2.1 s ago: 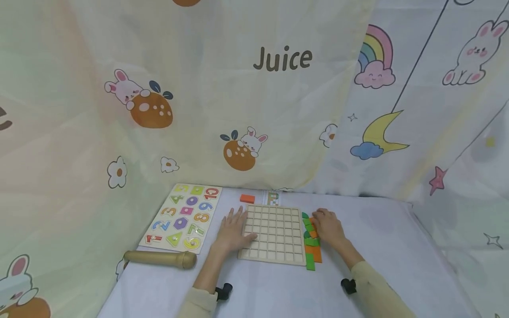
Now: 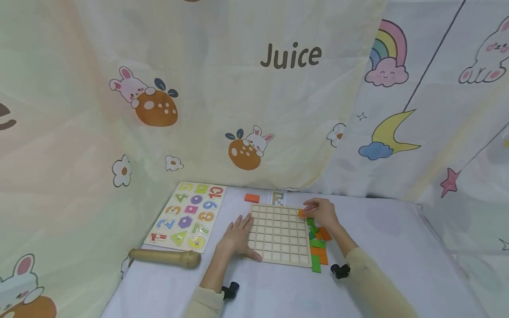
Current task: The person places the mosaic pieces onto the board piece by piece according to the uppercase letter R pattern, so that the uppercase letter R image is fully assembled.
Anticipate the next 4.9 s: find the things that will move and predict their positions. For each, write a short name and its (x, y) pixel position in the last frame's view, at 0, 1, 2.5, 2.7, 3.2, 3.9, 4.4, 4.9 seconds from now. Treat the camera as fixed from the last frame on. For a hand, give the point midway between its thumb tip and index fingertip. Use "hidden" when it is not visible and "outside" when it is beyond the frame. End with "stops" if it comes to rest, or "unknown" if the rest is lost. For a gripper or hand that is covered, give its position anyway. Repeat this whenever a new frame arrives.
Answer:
orange square tile: (301, 214) (280, 212) (269, 216) stops
right hand: (306, 209) (283, 208) (274, 211) (278, 209) (292, 208) (310, 216) (313, 221) (313, 219)

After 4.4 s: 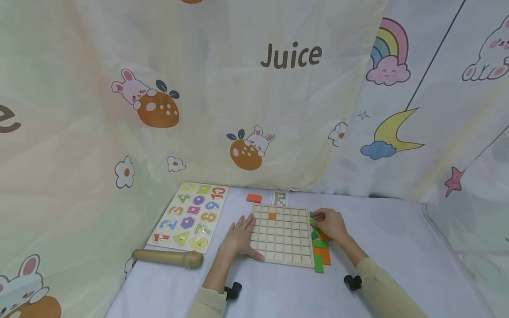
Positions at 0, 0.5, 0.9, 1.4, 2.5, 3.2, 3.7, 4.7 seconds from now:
light green square tile: (313, 222) (313, 221) (309, 219) (297, 218) (280, 216) stops
right hand: (315, 221) (315, 219) (313, 214) (301, 213) (284, 212) (283, 214) (290, 209) (315, 212)

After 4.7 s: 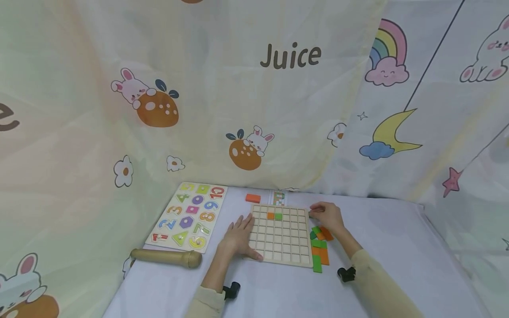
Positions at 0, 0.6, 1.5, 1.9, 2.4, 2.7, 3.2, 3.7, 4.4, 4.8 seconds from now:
orange square tile: (324, 231) (324, 231) (324, 231) (326, 231) (327, 233) (327, 230) (316, 220) (304, 216) (290, 215) (286, 216)
right hand: (313, 212) (314, 224) (324, 227) (325, 228) (325, 229) (325, 225) (317, 215) (306, 211) (293, 211) (289, 212)

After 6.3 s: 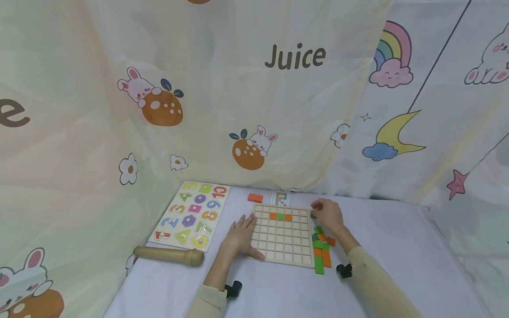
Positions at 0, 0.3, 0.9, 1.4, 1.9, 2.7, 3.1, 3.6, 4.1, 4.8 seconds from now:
dark green quarter-circle tile: (313, 216) (313, 216) (313, 215) (306, 213) (299, 216) stops
right hand: (315, 210) (315, 214) (316, 212) (309, 211) (302, 212) (298, 215) (300, 214) (310, 214) (320, 225) (321, 227)

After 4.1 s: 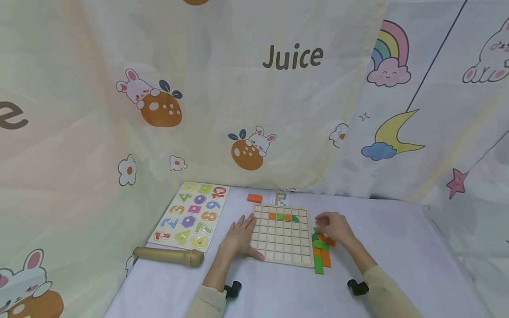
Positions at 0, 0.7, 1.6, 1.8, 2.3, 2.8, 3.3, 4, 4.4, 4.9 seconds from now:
light green square tile: (317, 230) (317, 229) (307, 224) (304, 224) (296, 221) (289, 221) (281, 219) (274, 221) stops
right hand: (320, 225) (320, 226) (310, 219) (307, 218) (300, 218) (292, 217) (285, 216) (278, 218) stops

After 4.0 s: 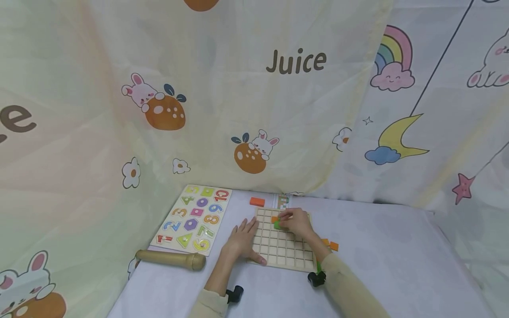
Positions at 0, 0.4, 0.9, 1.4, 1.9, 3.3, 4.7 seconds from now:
orange square tile: (325, 242) (325, 242) (325, 242) hidden hidden (326, 242) (309, 233)
right hand: (281, 222) (277, 223) (277, 224) (287, 221) (301, 221) (330, 243) (313, 231)

